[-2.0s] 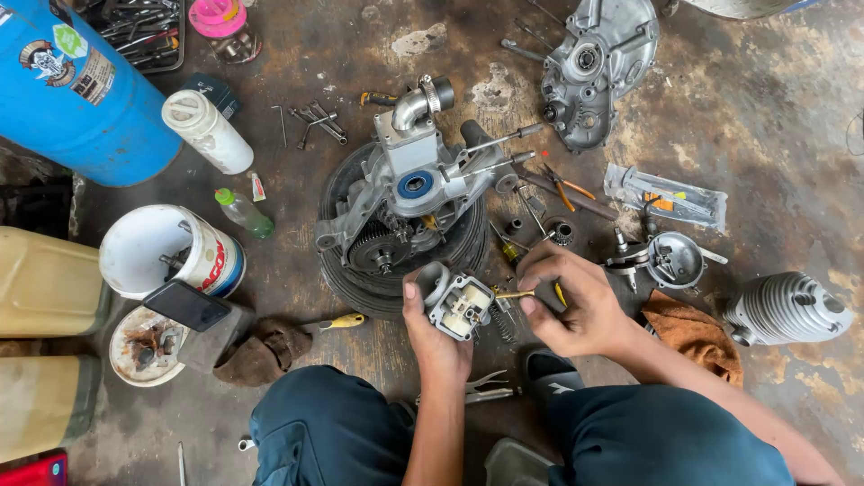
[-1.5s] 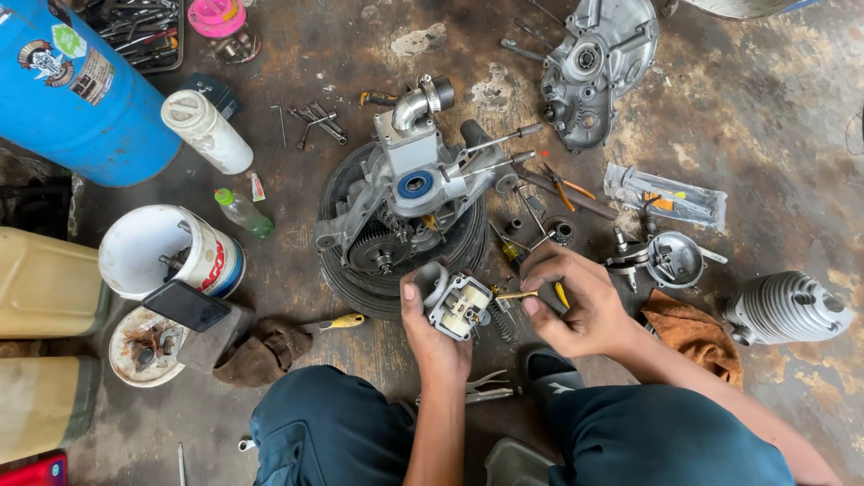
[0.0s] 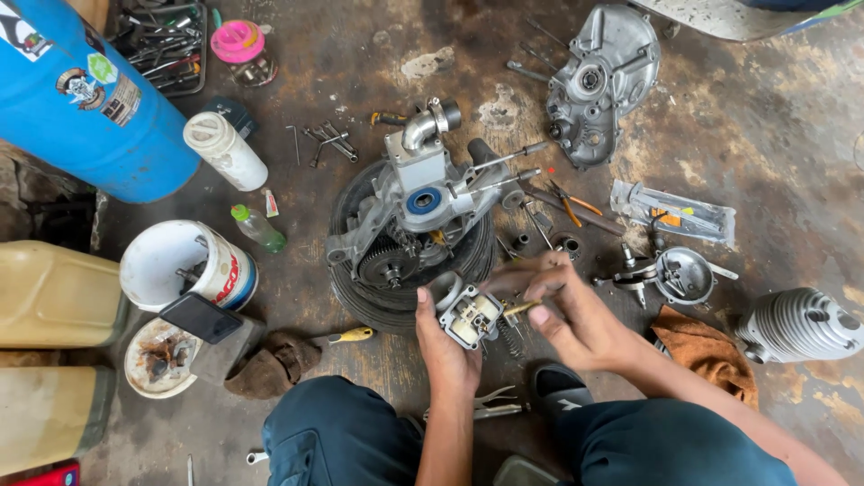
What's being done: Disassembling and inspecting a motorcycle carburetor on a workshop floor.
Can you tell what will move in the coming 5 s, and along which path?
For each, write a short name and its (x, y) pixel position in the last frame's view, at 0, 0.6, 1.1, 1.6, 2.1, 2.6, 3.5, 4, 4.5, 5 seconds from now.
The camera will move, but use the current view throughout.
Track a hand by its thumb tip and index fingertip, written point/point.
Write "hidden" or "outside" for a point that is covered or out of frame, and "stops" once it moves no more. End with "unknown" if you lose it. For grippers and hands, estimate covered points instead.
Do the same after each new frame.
carburetor with cream floats: (466, 313) (452, 291) (401, 302) (420, 297) (452, 288) (452, 284) (452, 282) (453, 282) (456, 282) (462, 287)
small brass jet tube: (520, 308) (514, 279) (537, 252) (518, 292) (555, 275) (518, 286) (520, 282) (495, 293) (487, 295) (507, 288)
left hand: (418, 294)/(451, 277) (399, 284)/(428, 263) (343, 310)/(373, 281) (367, 292)/(399, 260) (400, 281)/(432, 238) (396, 280)/(433, 243) (399, 282)/(427, 249) (401, 283)/(434, 251) (404, 283)/(436, 248) (404, 283)/(449, 250)
right hand: (532, 310)/(534, 301) (529, 288)/(527, 273) (550, 259)/(552, 249) (533, 296)/(529, 281) (571, 275)/(565, 262) (532, 289)/(525, 274) (533, 287)/(530, 266) (510, 307)/(514, 289) (499, 311)/(506, 296) (514, 301)/(522, 281)

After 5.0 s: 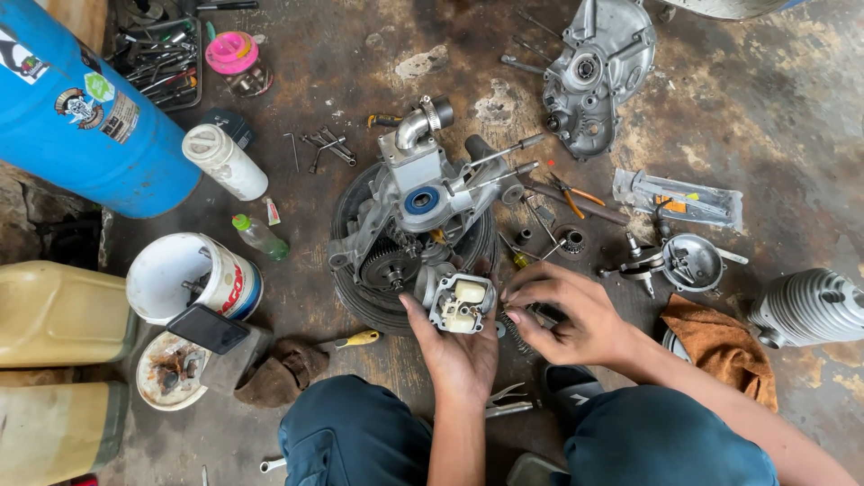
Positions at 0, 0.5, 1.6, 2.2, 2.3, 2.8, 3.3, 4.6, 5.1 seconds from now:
carburetor with cream floats: (458, 301) (458, 300) (474, 296) (499, 288) (503, 286) (509, 305) (515, 309) (408, 357) (381, 353)
small brass jet tube: (502, 302) (509, 300) (523, 284) (543, 268) (552, 262) (551, 276) (557, 280) hidden (548, 232)
left hand: (399, 300)/(444, 264) (400, 302)/(438, 264) (419, 296)/(438, 271) (493, 305)/(461, 262) (502, 307)/(475, 269) (516, 331)/(470, 269) (505, 325)/(496, 291) (419, 359)/(400, 336) (338, 369)/(358, 340)
right hand: (511, 315)/(517, 295) (522, 304)/(519, 286) (507, 297)/(509, 269) (525, 281)/(524, 257) (537, 273)/(534, 250) (535, 291)/(530, 272) (540, 298)/(534, 275) (500, 279)/(489, 275) (545, 242)/(536, 229)

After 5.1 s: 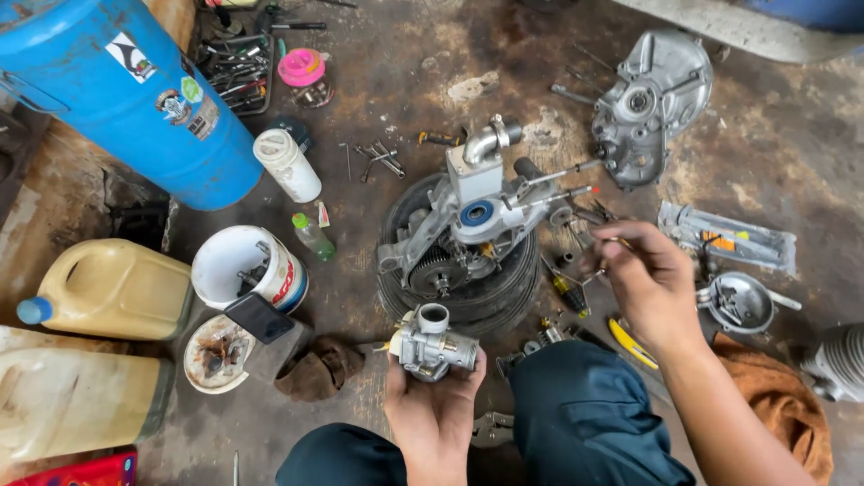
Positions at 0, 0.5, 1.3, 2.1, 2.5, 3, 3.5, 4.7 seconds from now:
carburetor with cream floats: (432, 346) (496, 326) (504, 348) (493, 359) (479, 363) (474, 361) (467, 358) (462, 344)
small brass jet tube: (612, 240) (550, 287) (548, 315) (552, 330) (517, 323) (507, 321) (519, 319) (523, 358)
left hand: (391, 356)/(411, 331) (504, 342)/(459, 302) (521, 377)/(489, 326) (499, 374)/(478, 341) (453, 358)/(452, 339) (434, 346)/(455, 331) (424, 345)/(444, 325) (416, 348)/(441, 327)
right hand: (608, 250)/(600, 237) (552, 285)/(555, 283) (548, 306)/(546, 306) (553, 322)/(550, 322) (520, 312)/(519, 316) (508, 312)/(507, 316) (522, 322)/(514, 304) (527, 355)/(523, 339)

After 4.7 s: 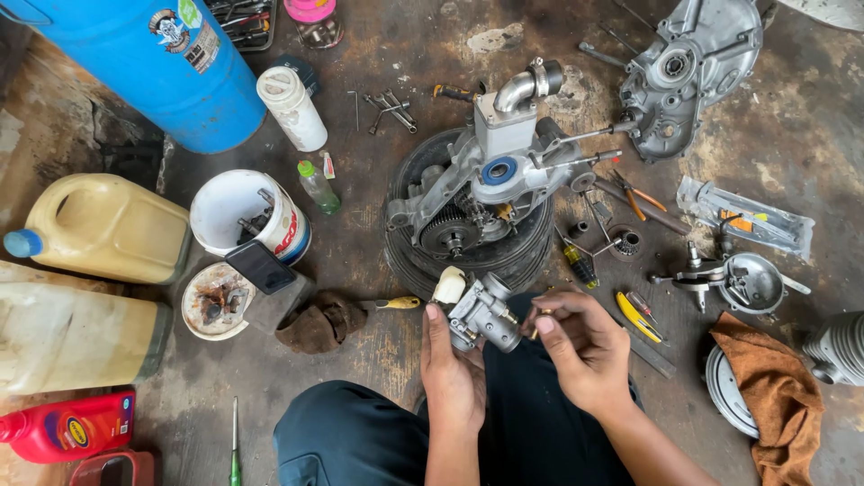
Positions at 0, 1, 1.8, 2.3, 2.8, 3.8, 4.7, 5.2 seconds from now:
carburetor with cream floats: (474, 309) (466, 303) (464, 304) (455, 303) (453, 304) (498, 317) (505, 319) (516, 327)
small brass jet tube: (539, 325) hidden hidden hidden hidden (575, 304) (525, 309) (537, 321)
left hand: (427, 311)/(451, 291) (427, 312)/(446, 290) (419, 312)/(435, 288) (411, 317)/(424, 289) (406, 321)/(429, 295) (500, 349)/(469, 318) (514, 346)/(486, 317) (531, 350)/(510, 317)
right hand: (544, 323)/(540, 306) (489, 342)/(488, 323) (508, 383)/(504, 373) (534, 347)/(540, 330) (500, 351)/(493, 320) (583, 309)/(592, 291) (545, 319)/(537, 296) (547, 331)/(544, 318)

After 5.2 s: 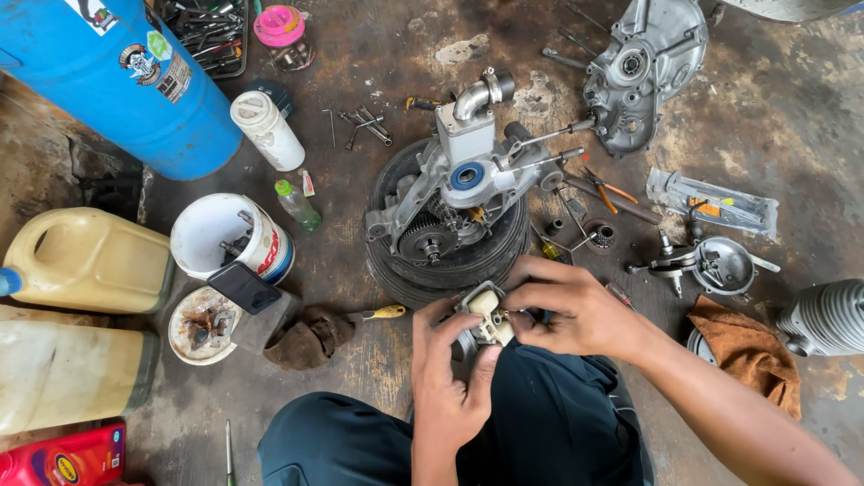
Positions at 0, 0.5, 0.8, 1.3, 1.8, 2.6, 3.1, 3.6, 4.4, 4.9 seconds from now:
carburetor with cream floats: (482, 320) (485, 319) (488, 325) (488, 335) (486, 329) (414, 333) (465, 314) (474, 316) (482, 331) (487, 328)
small brass jet tube: (504, 313) (509, 311) (518, 313) (514, 334) (540, 315) (599, 237) hidden hidden hidden hidden
screwdriver with translucent reddish handle: (618, 293) (618, 293) (618, 293) (618, 293) (618, 293) (618, 293) (618, 293) (618, 293) (677, 216) (557, 290)
left hand: (497, 341)/(476, 311) (496, 338)/(475, 308) (489, 339)/(471, 309) (473, 331)/(475, 308) (467, 331)/(467, 307) (361, 342)/(378, 307) (416, 309)/(440, 289) (427, 303)/(449, 291) (424, 317)/(460, 301) (432, 310)/(468, 295)
right hand: (514, 323)/(509, 310) (522, 316)/(509, 304) (521, 325)/(512, 314) (515, 343)/(515, 331) (553, 313)/(549, 300) (619, 228)/(616, 224) (552, 329)/(557, 318) (550, 321)/(557, 318) (689, 213)/(690, 197) (558, 304)/(573, 259)

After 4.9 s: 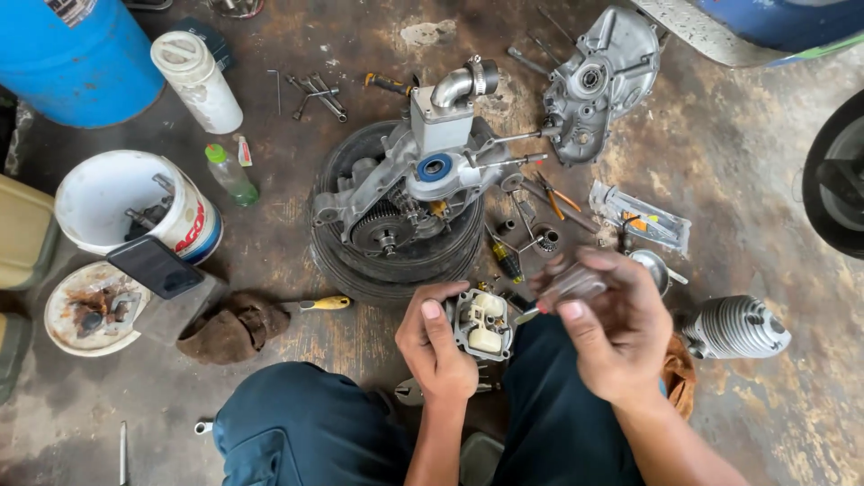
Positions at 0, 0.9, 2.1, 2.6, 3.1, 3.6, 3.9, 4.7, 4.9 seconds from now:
screwdriver with translucent reddish handle: (567, 289) (551, 293) (536, 278) (536, 279) (530, 281) (526, 281) (531, 288) stops
right hand: (565, 304)/(585, 258) (563, 289)/(565, 280) (555, 281)/(542, 245) (553, 288)/(545, 246) (545, 292)/(538, 251) (536, 293)/(532, 247) (523, 297)/(533, 258) (522, 302)/(531, 253) (519, 307)/(529, 262)

